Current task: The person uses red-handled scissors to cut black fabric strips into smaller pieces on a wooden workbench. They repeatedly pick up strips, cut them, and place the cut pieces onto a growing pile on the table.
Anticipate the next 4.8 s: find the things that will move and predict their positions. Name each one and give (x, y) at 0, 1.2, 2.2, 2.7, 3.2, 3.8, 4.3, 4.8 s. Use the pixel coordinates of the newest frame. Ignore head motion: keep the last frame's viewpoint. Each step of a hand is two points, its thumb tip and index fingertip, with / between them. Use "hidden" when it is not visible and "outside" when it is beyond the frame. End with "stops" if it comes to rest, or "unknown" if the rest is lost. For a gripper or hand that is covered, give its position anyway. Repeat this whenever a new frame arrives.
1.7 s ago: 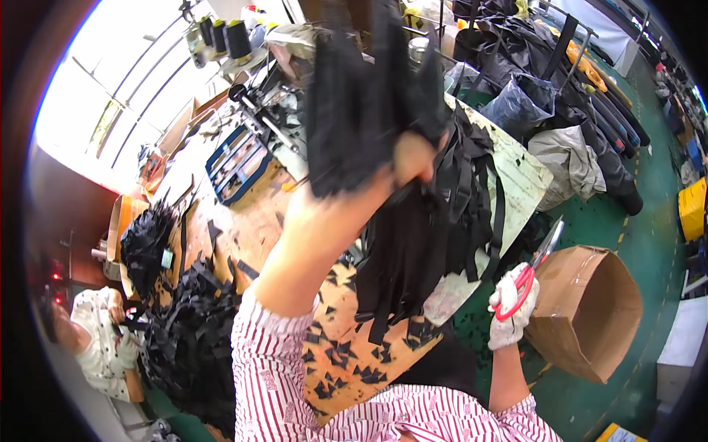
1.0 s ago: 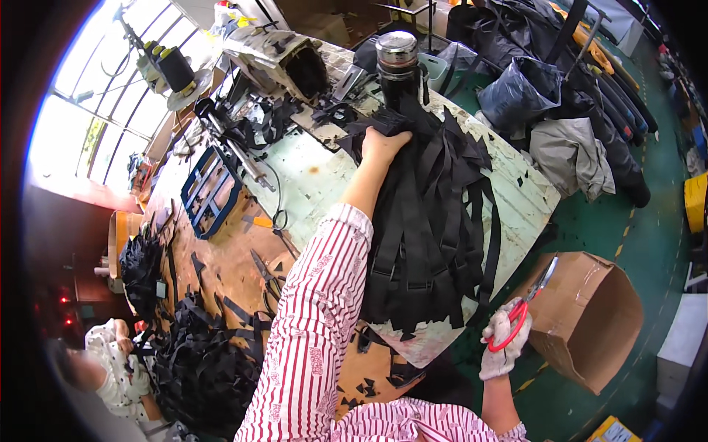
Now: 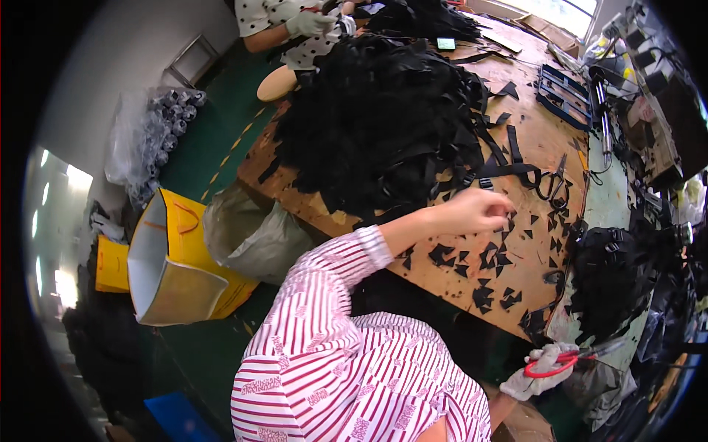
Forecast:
red-handled scissors: (573, 357) (508, 325) (467, 297) (464, 299) (463, 300) (473, 305) (495, 311) (490, 309)
bunch of black straps with triangular tabs: hidden (400, 213) (456, 243) (460, 265) (455, 273) (468, 281) (299, 189) (333, 211)
left hand: (503, 221)/(509, 212) (386, 204)/(391, 197) (449, 243)/(452, 245) (454, 263)/(455, 268) (454, 267)/(452, 270) (461, 281)/(459, 283) (348, 208)/(339, 185) (325, 215)/(332, 197)
right hand: (554, 346)/(570, 342) (482, 331)/(503, 325) (435, 330)/(468, 308) (437, 331)/(469, 303) (444, 327)/(465, 307) (454, 327)/(466, 312) (479, 321)/(481, 311) (474, 322)/(479, 311)

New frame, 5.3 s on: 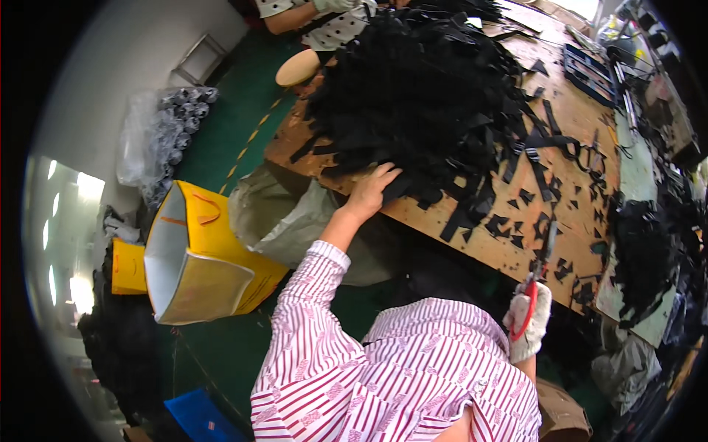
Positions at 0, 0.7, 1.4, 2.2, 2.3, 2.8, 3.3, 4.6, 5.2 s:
red-handled scissors: (535, 281) (530, 282) (454, 201) (364, 168) (364, 168) (376, 160) (392, 150) (431, 162) (410, 161)
bunch of black straps with triangular tabs: (394, 186) (390, 215) (360, 206) (347, 199) (346, 198) (362, 196) (369, 202) (384, 200) (383, 198)
left hand: (390, 188)/(399, 171) (395, 220)/(401, 200) (371, 202)/(377, 196) (353, 199)/(356, 196) (352, 197)/(354, 193) (369, 199)/(374, 190) (372, 197)/(384, 197) (388, 196)/(403, 191) (391, 200)/(394, 192)
right hand: (521, 296)/(528, 286) (514, 303)/(525, 290) (447, 243)/(462, 218) (372, 192)/(380, 170) (372, 192)/(381, 171) (375, 193)/(387, 173) (393, 179)/(394, 157) (423, 197)/(432, 173) (412, 193)/(418, 163)

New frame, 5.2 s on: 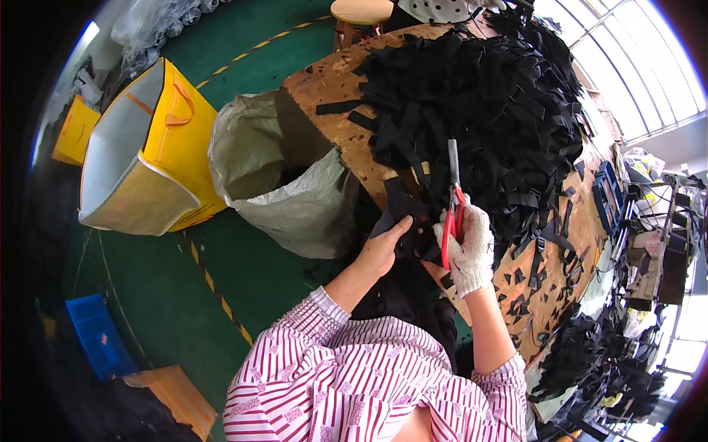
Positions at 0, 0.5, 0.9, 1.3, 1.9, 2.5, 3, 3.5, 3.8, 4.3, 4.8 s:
red-handled scissors: (455, 198) (416, 167) (483, 177) (517, 218) (555, 322) (518, 264) (421, 177) (411, 174) (407, 180) (408, 175) (385, 185)
bunch of black straps with triangular tabs: (400, 210) (399, 213) (407, 217) (436, 204) (532, 254) (436, 261) (413, 252) (404, 241) (399, 235) (390, 229) (371, 210)
left hand: (409, 219)/(413, 209) (411, 219)/(417, 207) (411, 225)/(418, 215) (450, 205)/(453, 189) (530, 254)/(537, 248) (441, 265)/(448, 264) (417, 258)/(426, 267) (407, 249)/(419, 257) (403, 244)/(413, 249) (393, 239)/(402, 244) (375, 218)/(375, 211)
right hand: (439, 229)/(461, 204) (416, 196)/(433, 171) (454, 201)/(478, 186) (482, 234)/(507, 223) (535, 316)/(548, 313) (488, 284)/(517, 267) (424, 204)/(438, 176) (421, 201)/(431, 174) (414, 202)/(429, 175) (413, 202)/(426, 176) (401, 207)/(406, 179)

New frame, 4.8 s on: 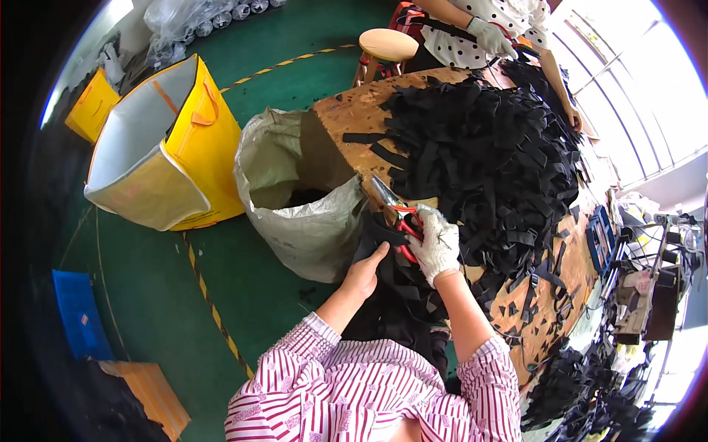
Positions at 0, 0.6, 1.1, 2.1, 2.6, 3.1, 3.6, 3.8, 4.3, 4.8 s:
red-handled scissors: (397, 214) (437, 211) (433, 223) (478, 235) (515, 271) (516, 295) (564, 360) (564, 364) (516, 344) (479, 340)
bunch of black straps with triangular tabs: (379, 238) (401, 231) (398, 213) (432, 232) (463, 280) (478, 289) (607, 212) (600, 198) (476, 277) (477, 286)
left hand: (383, 245)/(383, 238) (406, 220)/(417, 225) (396, 221)/(388, 211) (430, 245)/(437, 239) (466, 284)/(475, 285) (491, 291)/(497, 284) (640, 165)/(645, 183) (649, 153)/(640, 151) (508, 256)/(511, 239) (476, 295)/(482, 264)
right hand: (409, 236)/(418, 211) (421, 232)/(426, 223) (420, 242)/(433, 232) (456, 253)/(477, 243) (487, 284)/(511, 271) (513, 313)/(526, 298) (545, 350)/(562, 350) (545, 356)/(562, 357) (488, 355)/(508, 350) (450, 363)/(485, 346)

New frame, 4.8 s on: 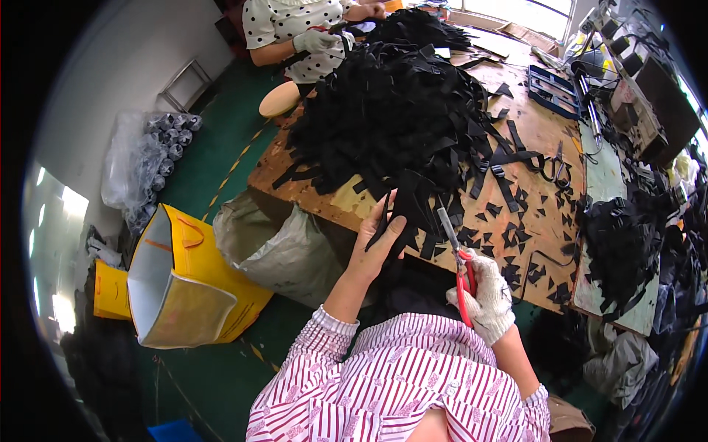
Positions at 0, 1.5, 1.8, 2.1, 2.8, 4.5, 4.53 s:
red-handled scissors: (459, 257) (462, 251) (488, 244) (474, 261) (468, 260) (472, 265) (472, 265)
bunch of black straps with triangular tabs: (405, 212) (438, 240) (435, 234) (428, 226) (439, 233) stops
left hand: (405, 219)/(399, 193) (436, 249)/(438, 222) (425, 245)/(424, 221) (422, 233)/(419, 208) (436, 244)/(436, 222) stops
right hand: (446, 297)/(470, 260) (448, 285)/(473, 254) (473, 274)/(487, 257) (459, 295)/(483, 269) (451, 292)/(482, 259) (462, 298)/(483, 272) (462, 298)/(484, 272)

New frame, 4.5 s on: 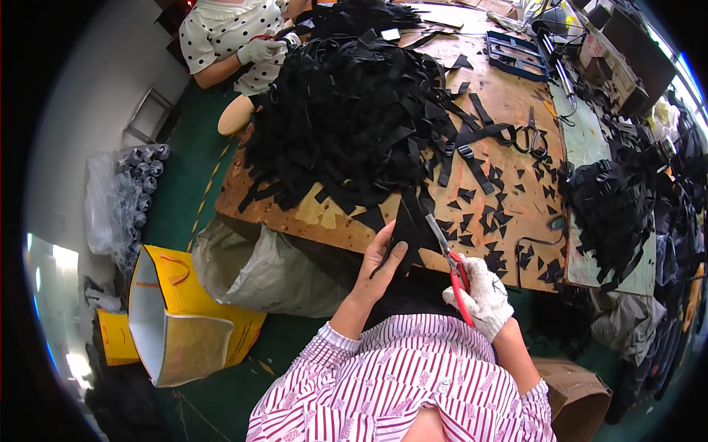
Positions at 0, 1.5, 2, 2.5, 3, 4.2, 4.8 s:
red-handled scissors: (450, 260) (452, 257) (479, 239) (478, 232) (472, 234) (468, 271) (456, 272)
bunch of black straps with triangular tabs: (408, 230) (420, 247) (437, 263) (438, 267) (436, 265) (417, 242) (422, 246)
left hand: (404, 243)/(403, 223) (412, 258)/(417, 238) (429, 271)/(431, 253) (427, 275)/(431, 264) (433, 276)/(441, 262) (419, 253)/(423, 243) (426, 259)/(430, 246)
right hand: (445, 297)/(464, 264) (445, 295)/(466, 262) (464, 268)/(478, 256) (454, 259)/(469, 246) (452, 260)/(472, 243) (455, 305)/(478, 276) (447, 309)/(472, 272)

